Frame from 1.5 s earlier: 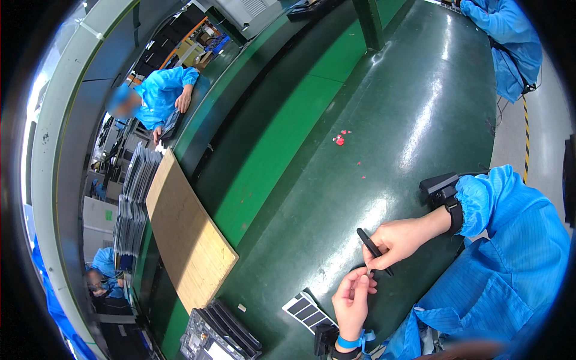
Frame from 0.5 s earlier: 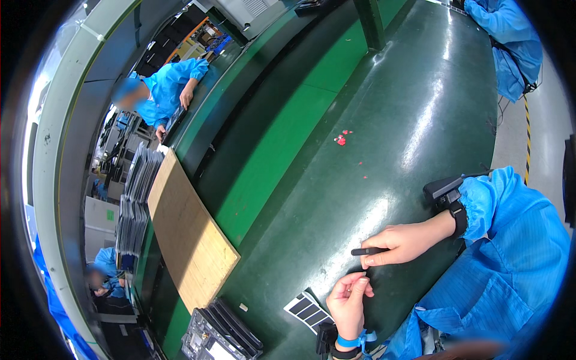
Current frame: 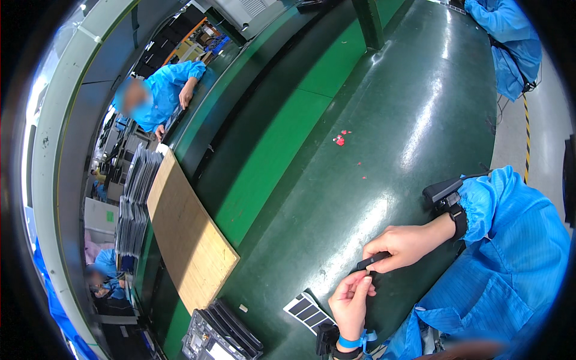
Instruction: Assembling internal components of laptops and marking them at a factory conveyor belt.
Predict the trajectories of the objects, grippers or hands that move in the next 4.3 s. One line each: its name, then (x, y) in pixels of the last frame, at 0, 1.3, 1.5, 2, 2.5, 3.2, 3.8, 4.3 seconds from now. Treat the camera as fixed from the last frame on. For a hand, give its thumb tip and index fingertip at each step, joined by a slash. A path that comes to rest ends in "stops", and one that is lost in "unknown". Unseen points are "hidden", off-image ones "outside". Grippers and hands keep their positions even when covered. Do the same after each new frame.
black tweezers: (371, 260) (385, 246) (379, 244) (380, 244) (381, 245) (382, 246) (382, 248) (379, 227)
tiny gray component: (370, 273) (375, 264) (370, 261) (371, 265) (373, 263) (374, 264) (374, 265) (366, 251)
left hand: (365, 277)/(365, 273) (372, 268)/(374, 263) (368, 267)/(370, 262) unknown
right hand: (370, 271)/(372, 265) (378, 266)/(376, 260) (373, 262)/(372, 255) (375, 263)/(374, 258) (377, 264)/(376, 258) (376, 265)/(376, 259) (377, 269)/(376, 263) (364, 253)/(368, 252)

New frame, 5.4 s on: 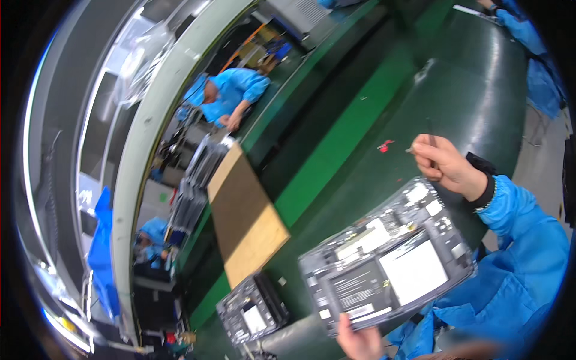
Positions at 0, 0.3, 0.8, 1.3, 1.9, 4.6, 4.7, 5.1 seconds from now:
black tweezers: (433, 142) (458, 131) (452, 163) (410, 247) (405, 240) (399, 243) (396, 239) (385, 227)
open laptop chassis with battery: (387, 256) (416, 240) (418, 236) stops
tiny gray component: (409, 150) (435, 142) hidden hidden hidden hidden hidden hidden
left hand: (341, 317)/(342, 302) (385, 290)/(383, 276) (432, 306)/(443, 295) (388, 253)/(400, 257) (391, 254)/(388, 256) (394, 256)/(389, 255) (391, 258)/(385, 255) (390, 256)/(381, 245)
right hand: (416, 144)/(417, 152) (441, 137)/(441, 143) (437, 176)/(438, 178) (408, 254)/(399, 248) (399, 257)/(397, 248) (398, 253)/(396, 243) (394, 246)/(395, 237) (384, 233)/(386, 225)

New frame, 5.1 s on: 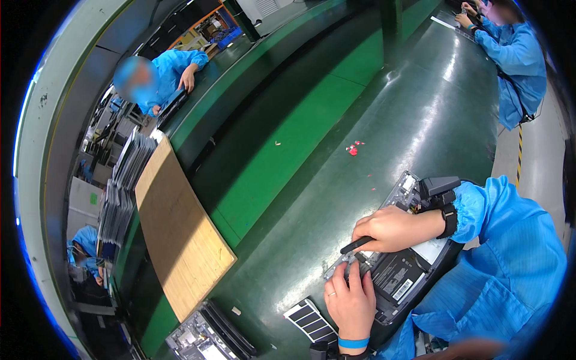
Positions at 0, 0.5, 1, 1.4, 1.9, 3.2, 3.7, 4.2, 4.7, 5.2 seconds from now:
black tweezers: (358, 243) (358, 246) (358, 247) (356, 250) (363, 241) (360, 249) (377, 253) (381, 224) (376, 222) (375, 223)
right hand: (359, 251)/(357, 240) (359, 251)/(358, 242) (360, 250)/(358, 242) (359, 254)/(359, 243) (364, 247)/(360, 240) (368, 251)/(363, 243) (381, 253)/(374, 246) (371, 241)/(368, 241) (367, 239)/(367, 233) (366, 238)/(365, 233)

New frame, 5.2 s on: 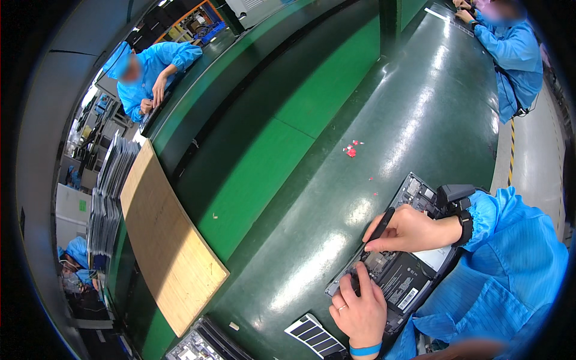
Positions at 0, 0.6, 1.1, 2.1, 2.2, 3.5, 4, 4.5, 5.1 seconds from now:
black tweezers: (378, 231) (376, 231) (376, 231) (379, 239) (379, 241) (381, 241) stops
right hand: (370, 248)/(368, 242) (369, 248)/(367, 242) (368, 248)/(367, 243) (372, 255)/(368, 247) (372, 256)/(369, 247) (374, 257)/(372, 249) (374, 260)/(372, 253) stops

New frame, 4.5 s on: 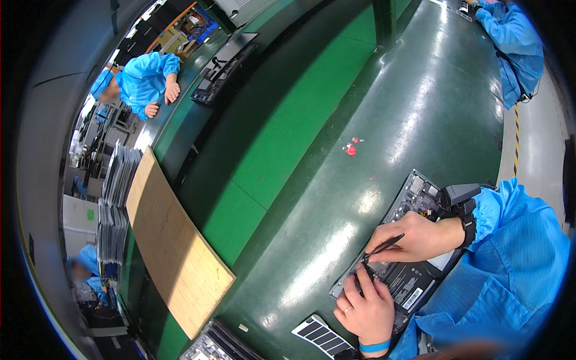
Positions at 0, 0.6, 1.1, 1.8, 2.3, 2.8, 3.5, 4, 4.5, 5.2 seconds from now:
black tweezers: (384, 246) (385, 247) (391, 238) (390, 237) (377, 239) (380, 225) (381, 210) (380, 212) (379, 213) (389, 222)
left hand: (372, 280)/(360, 267) (372, 283)/(358, 271) (380, 280)/(362, 265) (374, 278)/(358, 267) (371, 275)/(354, 266) (369, 279)/(350, 270) (510, 339)/(524, 308) (495, 309)/(508, 296) (527, 323)/(537, 302) (503, 347)/(507, 315)
right hand: (377, 262)/(376, 254) (378, 265)/(378, 255) (380, 258)/(376, 245) (381, 256)/(377, 243) (375, 255)/(369, 244) (373, 244)/(369, 235) (372, 230)/(368, 223) (373, 231)/(367, 223) (370, 233)/(367, 225) (377, 247)/(376, 238)

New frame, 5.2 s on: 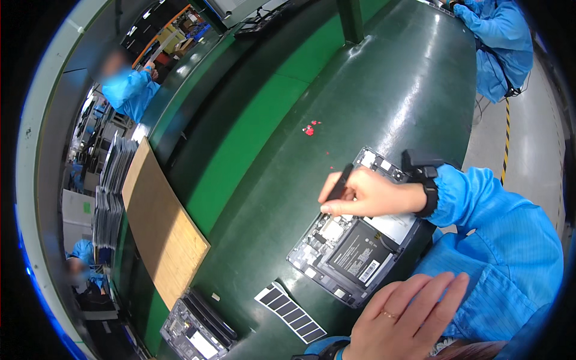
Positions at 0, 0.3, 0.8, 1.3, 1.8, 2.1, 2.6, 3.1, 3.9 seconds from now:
black tweezers: (337, 189) (344, 204) (340, 203) (341, 196) (339, 202) (338, 202) (339, 201) (343, 195) (382, 155)
left hand: (468, 321)/(464, 280) (350, 260)/(338, 244) (347, 253)/(331, 237) (344, 253)/(328, 240) (342, 252)/(325, 238) (342, 249)/(323, 231) (332, 253)/(313, 239) (332, 247)/(316, 231) (334, 256)/(319, 236)
right hand: (325, 210)/(327, 205) (335, 223)/(336, 213) (330, 218)/(334, 211) (330, 212)/(330, 213) (329, 215)/(330, 213) (329, 216)/(331, 211) (329, 216)/(330, 210) (331, 213)/(330, 207) (369, 175)/(364, 164)

